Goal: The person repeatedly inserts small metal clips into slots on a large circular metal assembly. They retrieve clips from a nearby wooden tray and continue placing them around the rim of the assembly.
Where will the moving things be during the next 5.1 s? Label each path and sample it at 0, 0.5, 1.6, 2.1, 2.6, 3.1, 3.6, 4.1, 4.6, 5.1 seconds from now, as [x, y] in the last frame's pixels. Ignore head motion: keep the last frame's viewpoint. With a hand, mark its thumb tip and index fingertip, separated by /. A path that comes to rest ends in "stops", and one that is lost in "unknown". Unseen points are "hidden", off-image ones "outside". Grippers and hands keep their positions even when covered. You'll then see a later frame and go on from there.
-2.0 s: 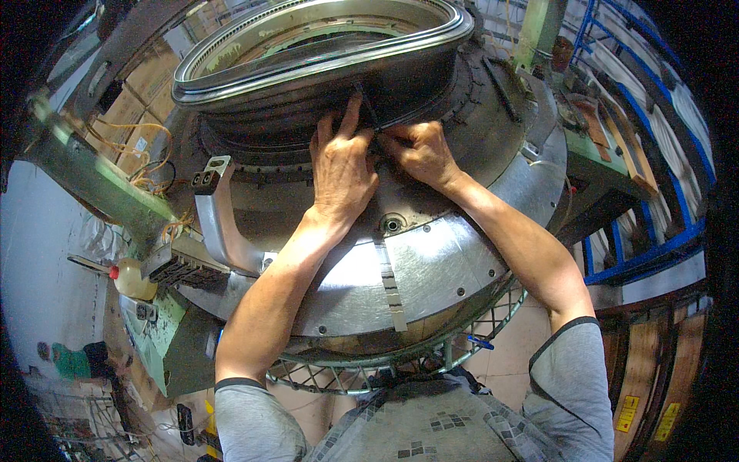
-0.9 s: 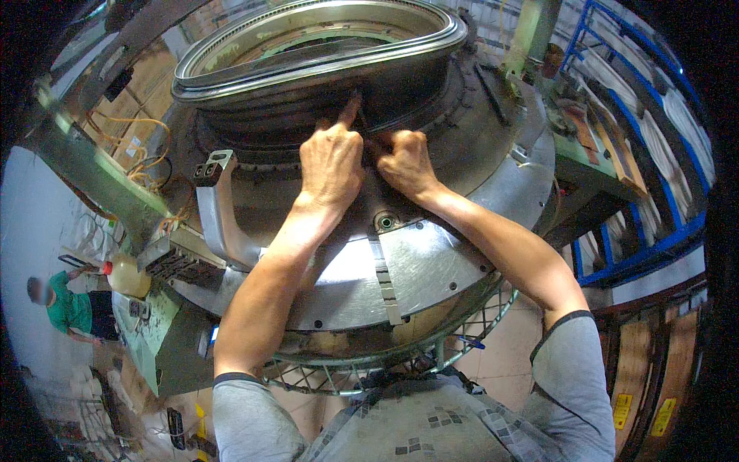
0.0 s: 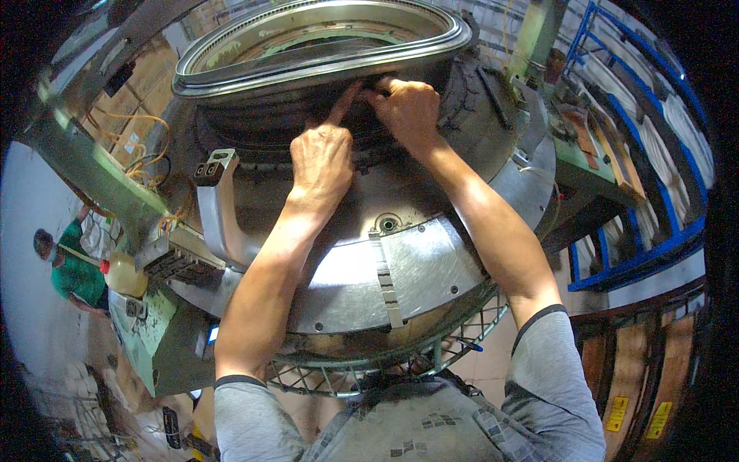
bunch of flat metal clips: [386, 280] [386, 280] [379, 199] [381, 143] [364, 126] [366, 141] [346, 102] [355, 105] hidden hidden
left hand: [335, 148]/[345, 89] [334, 152]/[336, 144] [370, 190]/[363, 174] [390, 143]/[385, 133] [360, 121]/[362, 114] [361, 134]/[361, 120] [360, 120]/[359, 109] [360, 116]/[364, 106] [353, 140]/[365, 129] [355, 140]/[363, 130]
right hand: [361, 96]/[381, 95] [394, 126]/[408, 130] [410, 248]/[409, 222] [392, 172]/[386, 168] [368, 146]/[368, 147] [367, 147]/[368, 153] [386, 133]/[378, 132] [385, 130]/[378, 134] [384, 129]/[379, 130] [382, 127]/[380, 128]

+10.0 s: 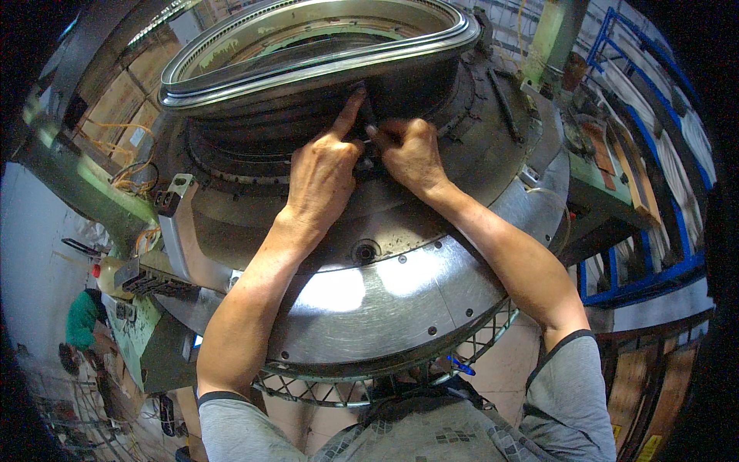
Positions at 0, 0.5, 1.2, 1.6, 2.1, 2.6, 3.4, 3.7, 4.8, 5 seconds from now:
bunch of flat metal clips: hidden hidden hidden hidden hidden [342, 117] [326, 107] [351, 112] [373, 140] [372, 140]
thin flat metal clip: [367, 111] [361, 117] [367, 132] [370, 125] [369, 109] hidden hidden hidden hidden hidden
left hand: [339, 156]/[356, 149] [314, 149]/[356, 94] [324, 151]/[354, 117] [322, 151]/[333, 140] [318, 140]/[322, 136] [329, 123]/[335, 112] [330, 121]/[331, 109] [365, 118]/[364, 118] [347, 148]/[360, 138] [346, 149]/[358, 139]
right hand: [368, 130]/[375, 131] [362, 136]/[368, 137] [391, 167]/[388, 164] [389, 163]/[389, 158] [364, 113]/[387, 112] [364, 101]/[358, 103] [389, 87]/[379, 84] [373, 139]/[371, 134] [386, 133]/[384, 129] [383, 132]/[384, 128]

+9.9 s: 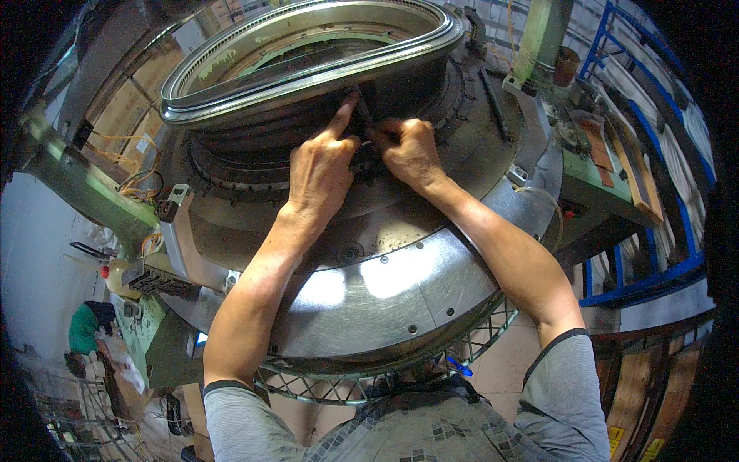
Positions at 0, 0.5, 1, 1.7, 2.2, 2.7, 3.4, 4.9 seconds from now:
thin flat metal clip: [363, 109] [363, 110] [365, 109] [365, 110] [365, 111] [360, 117] [365, 144] hidden
left hand: [339, 153]/[346, 150] [339, 152]/[347, 151] [338, 152]/[353, 146] [340, 152]/[349, 150] [338, 151]/[353, 144] [317, 148]/[350, 92] [334, 159]/[349, 143] [316, 131]/[327, 120]
right hand: [369, 133]/[372, 129] [369, 131]/[371, 129] [372, 131]/[374, 130] [371, 131]/[374, 128] [376, 134]/[376, 129] [368, 148]/[372, 144] [387, 172]/[385, 170] [369, 102]/[356, 98]

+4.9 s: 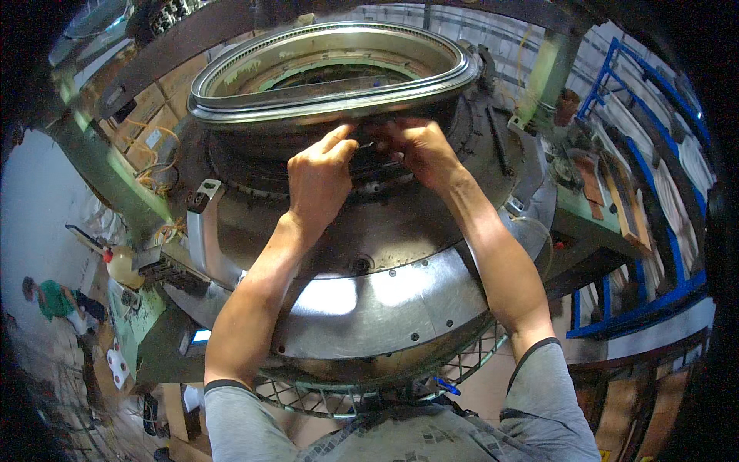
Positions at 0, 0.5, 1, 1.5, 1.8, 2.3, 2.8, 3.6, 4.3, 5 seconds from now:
bunch of flat metal clips: hidden [346, 136] [376, 139] hidden hidden hidden hidden hidden hidden hidden
left hand: [341, 150]/[352, 141] [359, 147]/[357, 139] [384, 154]/[381, 146] [361, 172]/[372, 139] [362, 178]/[373, 142] [367, 181]/[379, 154] stops
right hand: [389, 129]/[377, 123] [388, 150]/[385, 144] [389, 169]/[382, 167] [395, 158]/[395, 155] [395, 157]/[396, 157] [395, 159]/[394, 156] [397, 159]/[395, 156] [395, 156]/[396, 155] [394, 156]/[397, 155] [399, 159]/[397, 154]

